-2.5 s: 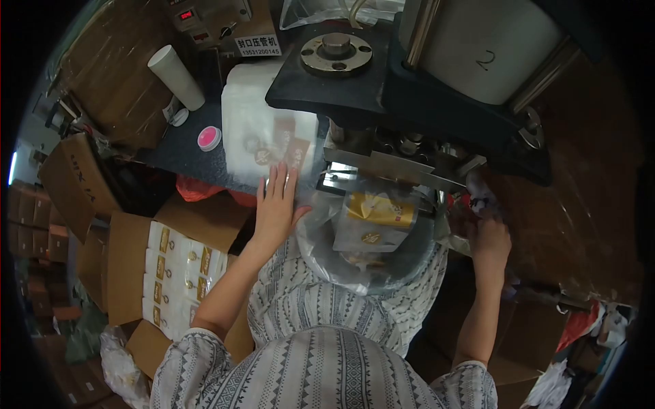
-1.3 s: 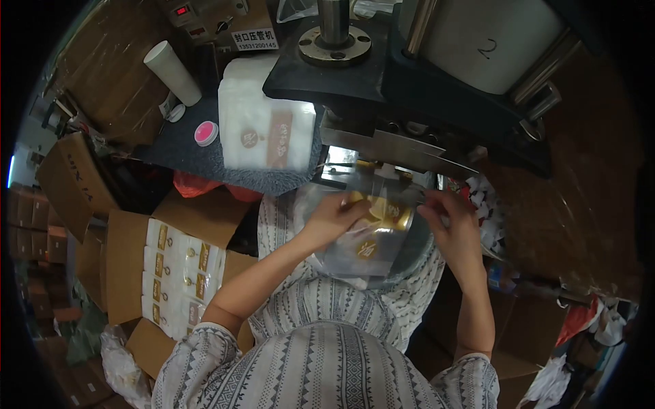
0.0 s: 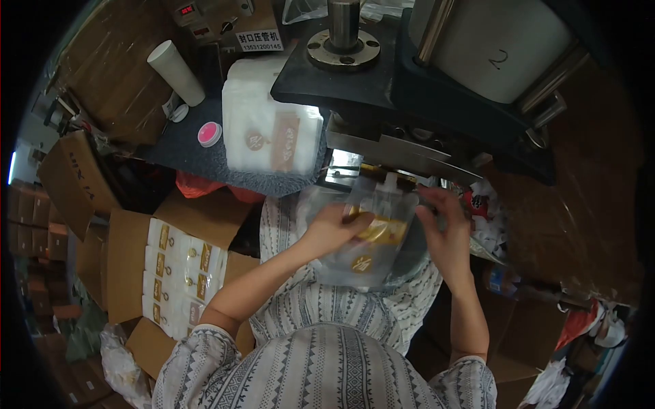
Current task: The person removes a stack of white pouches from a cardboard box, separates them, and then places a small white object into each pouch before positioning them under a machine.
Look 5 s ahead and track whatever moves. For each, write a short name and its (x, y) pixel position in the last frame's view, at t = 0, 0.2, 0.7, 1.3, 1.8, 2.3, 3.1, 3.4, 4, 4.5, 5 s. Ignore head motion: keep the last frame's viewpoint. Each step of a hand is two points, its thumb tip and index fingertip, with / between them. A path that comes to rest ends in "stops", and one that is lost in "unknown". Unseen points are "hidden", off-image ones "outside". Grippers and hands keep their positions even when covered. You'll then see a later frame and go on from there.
clear pouch with gold label: (372, 236) (377, 230) (375, 223) hidden hidden hidden hidden hidden hidden hidden hidden
clear pouch with gold label: (272, 141) (272, 141) (277, 175) (365, 232) (376, 228) hidden hidden hidden hidden hidden hidden
clear pouch with gold label: hidden hidden hidden (272, 139) (273, 142) (311, 212) (375, 226) (375, 226) hidden hidden hidden
clear pouch with gold label: hidden hidden hidden hidden hidden (271, 138) (275, 141) (277, 189) (376, 221) (375, 225) hidden
clear pouch with gold label: hidden hidden hidden hidden hidden hidden hidden (275, 141) (275, 141) (275, 184) (353, 221)
white plastic spout: hidden hidden hidden hidden hidden hidden hidden (457, 205) (388, 171) hidden hidden
left hand: (367, 220)/(365, 221) (375, 193)/(373, 200) (283, 200)/(281, 183) (357, 232)/(356, 229) (302, 175)/(297, 156) (315, 220)/(315, 214) (308, 180)/(294, 149) (283, 203)/(283, 196) (373, 199)/(373, 205) (285, 192)/(282, 176) (344, 232)/(344, 226)
right hand: (414, 212)/(424, 199) (461, 212)/(467, 202) (472, 219)/(475, 210) (407, 220)/(406, 203) (470, 209)/(470, 195) (375, 219)/(386, 202) (466, 202)/(471, 189) (463, 215)/(465, 200) (437, 209)/(445, 195) (468, 209)/(469, 199) (386, 224)/(384, 205)

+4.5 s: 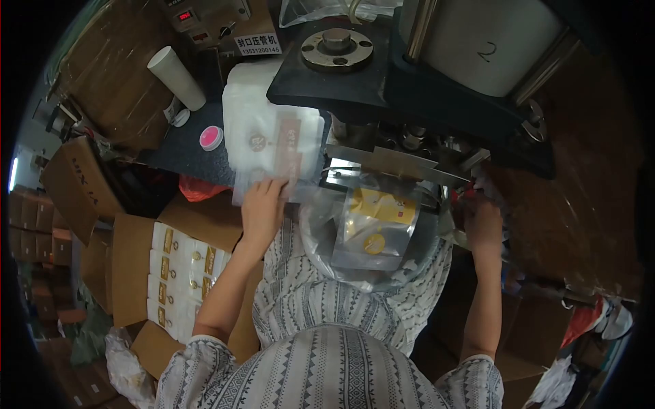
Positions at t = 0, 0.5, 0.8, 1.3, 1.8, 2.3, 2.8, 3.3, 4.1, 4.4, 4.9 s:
clear pouch with gold label: (276, 186) (355, 222) (375, 228) (376, 224) hidden hidden hidden hidden hidden hidden hidden
clear pouch with gold label: hidden (274, 144) (274, 144) (276, 171) (307, 205) (376, 230) (377, 223) hidden hidden hidden hidden
clear pouch with gold label: hidden hidden hidden hidden (273, 143) (273, 143) (277, 185) (356, 219) (378, 226) (378, 226) hidden
clear pouch with gold label: hidden hidden hidden hidden hidden hidden hidden (272, 141) (278, 162) (277, 181) (311, 205)
white plastic spout: hidden hidden hidden hidden (445, 207) (390, 179) hidden hidden hidden hidden hidden
white plastic spout: hidden hidden hidden hidden hidden hidden (459, 206) (377, 215) hidden hidden hidden
left hand: (287, 194)/(284, 179) (346, 233)/(346, 227) (374, 196)/(372, 207) (285, 198)/(284, 179) (304, 214)/(305, 208) (368, 213)/(368, 211) (280, 194)/(281, 175) (342, 238)/(342, 231) (290, 191)/(287, 167) (277, 200)/(280, 186) (304, 215)/(306, 206)
right hand: (469, 208)/(470, 197) (387, 223)/(385, 205) (455, 201)/(462, 183) (466, 210)/(471, 194) (445, 213)/(454, 195) (418, 215)/(426, 193) (458, 214)/(462, 203) (378, 224)/(390, 216) (469, 196)/(469, 190) (463, 212)/(463, 199) (410, 222)/(422, 200)

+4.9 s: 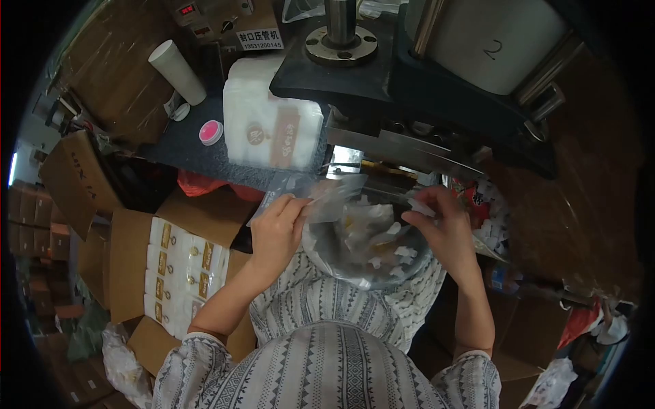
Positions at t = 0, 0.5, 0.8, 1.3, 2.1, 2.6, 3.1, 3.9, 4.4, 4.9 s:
clear pouch with gold label: (310, 199) (353, 224) (376, 221) (376, 220) hidden hidden hidden hidden hidden hidden
clear pouch with gold label: (272, 135) (272, 135) (272, 135) (278, 167) (366, 228) (371, 235) (378, 221) hidden hidden hidden
clear pouch with gold label: hidden hidden hidden hidden (273, 135) (273, 135) (275, 142) (275, 193) (335, 220) (377, 226)
white plastic spout: (420, 207) (386, 210) hidden hidden hidden hidden hidden hidden hidden hidden
white plastic spout: hidden hidden hidden hidden (408, 210) (393, 187) hidden hidden hidden hidden
white plastic spout: hidden hidden hidden hidden hidden hidden hidden (482, 216) (378, 224) hidden
left hand: (303, 210)/(305, 201) (345, 230)/(345, 226) (372, 195)/(372, 205) (291, 197)/(287, 168) (358, 231)/(352, 229) (367, 223)/(365, 228) (297, 134)/(292, 125) (273, 205)/(276, 189) (329, 236)/(333, 229) (357, 190)/(351, 189)
right hand: (410, 218)/(422, 196) (380, 226)/(385, 200) (448, 218)/(459, 200) (466, 209)/(469, 198) (403, 223)/(407, 203) (412, 217)/(418, 195) (477, 224)/(486, 217) (477, 221)/(483, 208) (387, 226)/(384, 207) (458, 213)/(462, 206)

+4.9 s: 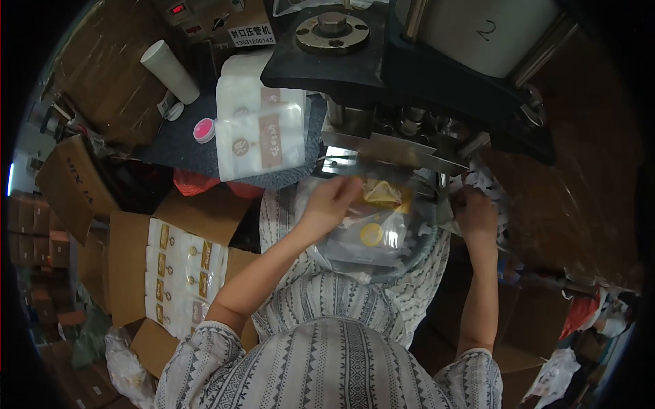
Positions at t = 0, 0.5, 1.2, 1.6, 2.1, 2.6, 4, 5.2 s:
clear pouch with gold label: (261, 145) (269, 176) (350, 215) (374, 217) (374, 215) hidden hidden hidden
clear pouch with gold label: hidden hidden (261, 146) (261, 146) (270, 186) (370, 222) hidden hidden
clear pouch with gold label: hidden hidden hidden hidden hidden (263, 164) (375, 217) hidden
clear pouch with gold label: hidden hidden hidden hidden hidden hidden (260, 145) (344, 208)
white plastic spout: hidden hidden hidden hidden (436, 192) (387, 167) hidden hidden
left hand: (353, 181)/(347, 181) (278, 190)/(277, 174) (339, 228)/(341, 222) (362, 178)/(360, 186) (271, 200)/(273, 185) (361, 211)/(359, 214) (365, 180)/(366, 185) (346, 221)/(344, 216)
right hand: (457, 202)/(461, 194) (465, 199)/(468, 185) (384, 214)/(394, 200) (449, 191)/(454, 186) (435, 199)/(438, 190) (415, 204)/(418, 184) (455, 180)/(459, 166) (413, 219)/(412, 200)

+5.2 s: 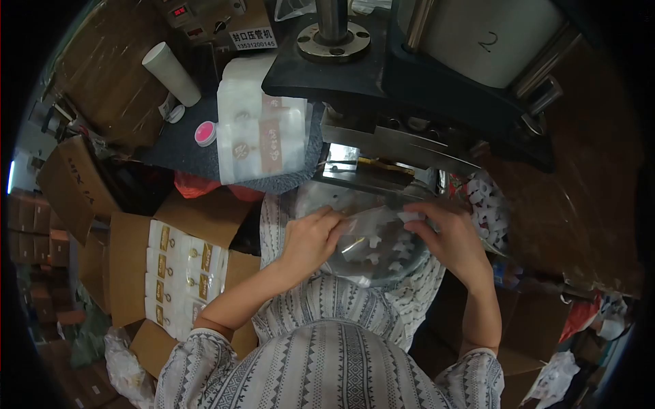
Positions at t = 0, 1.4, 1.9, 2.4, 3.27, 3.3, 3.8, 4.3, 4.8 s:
clear pouch with gold label: (262, 149) (320, 208) (374, 220) (374, 213) hidden hidden hidden hidden hidden
clear pouch with gold label: hidden (261, 149) (261, 149) (267, 178) (306, 202) (314, 204) (375, 217) (374, 218) hidden
clear pouch with gold label: hidden hidden hidden hidden (261, 146) (261, 146) (261, 146) (266, 171) (356, 230)
left hand: (345, 226)/(343, 220) (306, 225)/(311, 215) (364, 189)/(367, 196) (277, 196)/(274, 181) (311, 215)/(312, 209) (314, 217)/(315, 211) (370, 195)/(371, 199) (276, 198)/(271, 182) (350, 225)/(349, 223)
right hand: (411, 224)/(410, 205) (374, 216)/(381, 206) (453, 197)/(462, 181) (468, 201)/(469, 192) (386, 211)/(394, 188) (383, 213)/(390, 189) (433, 206)/(440, 187) (452, 202)/(452, 190) (393, 206)/(395, 185)

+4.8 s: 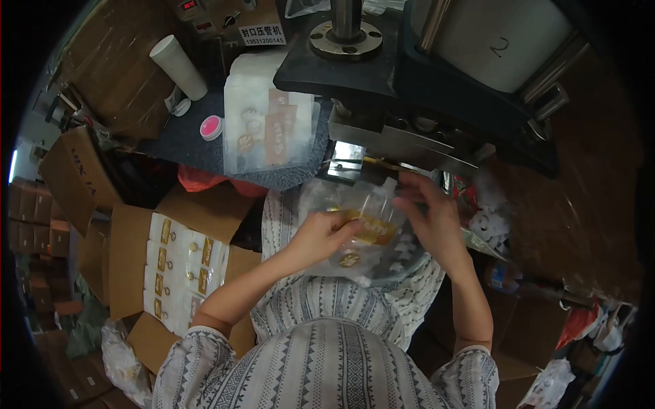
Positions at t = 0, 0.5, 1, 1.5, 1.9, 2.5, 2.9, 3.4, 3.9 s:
clear pouch with gold label: (360, 229) (378, 219) (378, 219) hidden hidden hidden hidden hidden hidden
clear pouch with gold label: (267, 142) (269, 144) (278, 164) (281, 169) (318, 204) (378, 221) (379, 218) hidden hidden
clear pouch with gold label: hidden hidden hidden (271, 128) (271, 128) (271, 128) (273, 167) (337, 211) (378, 220)
white plastic spout: hidden hidden hidden hidden hidden hidden (457, 204) (370, 220) hidden
left hand: (354, 225)/(352, 223) (307, 167)/(284, 138) (279, 190)/(283, 164) (279, 191)/(284, 178) (317, 217)/(322, 209) (364, 180)/(362, 180) (285, 185)/(283, 176) (334, 232)/(334, 225) (370, 179)/(372, 187)
right hand: (397, 207)/(400, 186) (463, 193)/(467, 176) (476, 195)/(477, 185) (471, 198)/(474, 187) (400, 220)/(404, 200) (457, 186)/(463, 176) (453, 208)/(457, 199) (372, 230)/(367, 207) (458, 212)/(466, 193)

